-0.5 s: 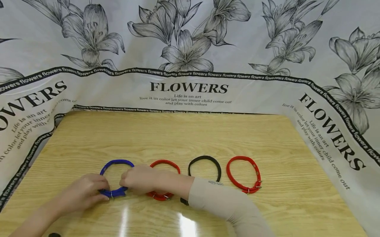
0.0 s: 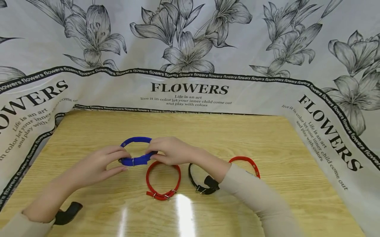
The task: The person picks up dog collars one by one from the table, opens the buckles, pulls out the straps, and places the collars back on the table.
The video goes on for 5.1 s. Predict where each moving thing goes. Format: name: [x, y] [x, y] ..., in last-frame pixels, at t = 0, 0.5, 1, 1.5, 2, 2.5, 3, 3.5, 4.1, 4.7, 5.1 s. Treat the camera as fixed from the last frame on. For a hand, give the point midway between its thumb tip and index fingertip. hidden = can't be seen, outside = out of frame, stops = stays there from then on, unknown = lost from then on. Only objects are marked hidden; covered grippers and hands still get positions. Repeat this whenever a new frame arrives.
blue dog collar: [138, 151] [166, 145] [183, 142] [186, 142] [189, 142] [189, 143] [186, 145] [187, 147] [187, 140] [179, 147] [180, 149]
left hand: [136, 164] [164, 151] [182, 144] [189, 141] [189, 141] [187, 135] [184, 130] [187, 133] [193, 141] [187, 145] [189, 147]
right hand: [154, 157] [184, 147] [201, 142] [191, 138] [192, 140] [195, 133] [195, 131] [196, 133] [201, 137] [207, 135] [206, 136]

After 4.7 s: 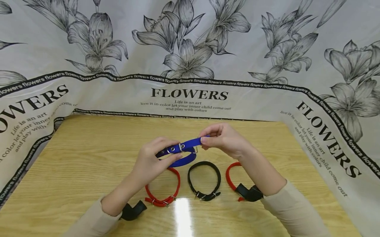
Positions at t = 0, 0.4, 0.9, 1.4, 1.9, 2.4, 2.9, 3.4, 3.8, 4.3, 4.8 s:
left hand: [187, 150] [189, 152] [187, 153] [184, 153] [189, 153] [191, 153] [187, 146] [179, 145] [175, 145] [179, 144] [182, 143]
right hand: [206, 141] [206, 141] [208, 142] [215, 140] [209, 141] [206, 142] [198, 151] [202, 147] [206, 143] [207, 144] [201, 143]

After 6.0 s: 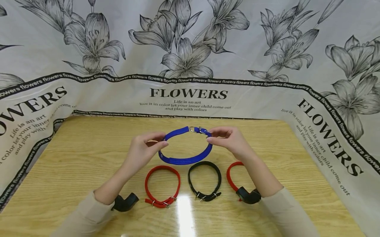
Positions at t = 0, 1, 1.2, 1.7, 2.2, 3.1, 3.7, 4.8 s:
blue dog collar: [185, 146] [181, 132] [185, 125] [185, 120] [183, 125] stops
left hand: [174, 140] [148, 114] [147, 113] [147, 114] [147, 118] [143, 122] [143, 125] [166, 187]
right hand: [213, 137] [232, 117] [236, 111] [234, 113] [229, 119] [230, 121] [231, 117] [193, 165]

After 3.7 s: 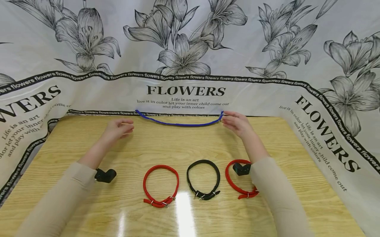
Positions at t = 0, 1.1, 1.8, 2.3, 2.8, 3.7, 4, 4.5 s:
red dog collar: [161, 186] [161, 186] [161, 187] [163, 178] [169, 167] [173, 161] [174, 161] [177, 162]
left hand: [140, 124] [165, 186] [164, 207] [167, 195] [171, 180] [174, 162] [176, 162] [183, 161]
right hand: [229, 115] [192, 164] [176, 201] [179, 190] [186, 175] [192, 158] [193, 155] [184, 158]

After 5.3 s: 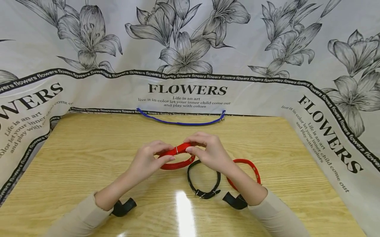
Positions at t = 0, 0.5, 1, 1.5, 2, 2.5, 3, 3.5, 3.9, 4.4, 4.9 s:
left hand: [181, 155] [181, 153] [185, 153] [179, 148] [179, 149] [180, 150] [181, 151] [180, 149] stops
right hand: [191, 147] [194, 138] [192, 143] [204, 148] [202, 149] [201, 148] [201, 147] [202, 147] [203, 147] [202, 147] [200, 145]

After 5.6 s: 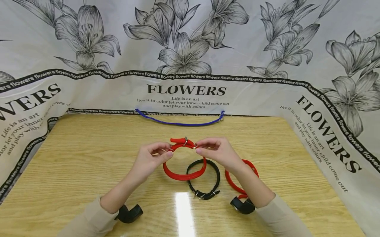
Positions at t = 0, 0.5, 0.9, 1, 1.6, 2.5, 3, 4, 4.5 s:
red dog collar: [185, 160] [185, 161] [184, 161] [184, 161] [185, 160] [186, 158] [188, 158] [188, 145] [190, 132]
left hand: [178, 151] [179, 151] [177, 150] [177, 151] [176, 149] [177, 145] [180, 150] [153, 128] [149, 119]
right hand: [202, 148] [200, 147] [201, 147] [201, 148] [203, 147] [208, 150] [210, 148] [235, 123] [242, 116]

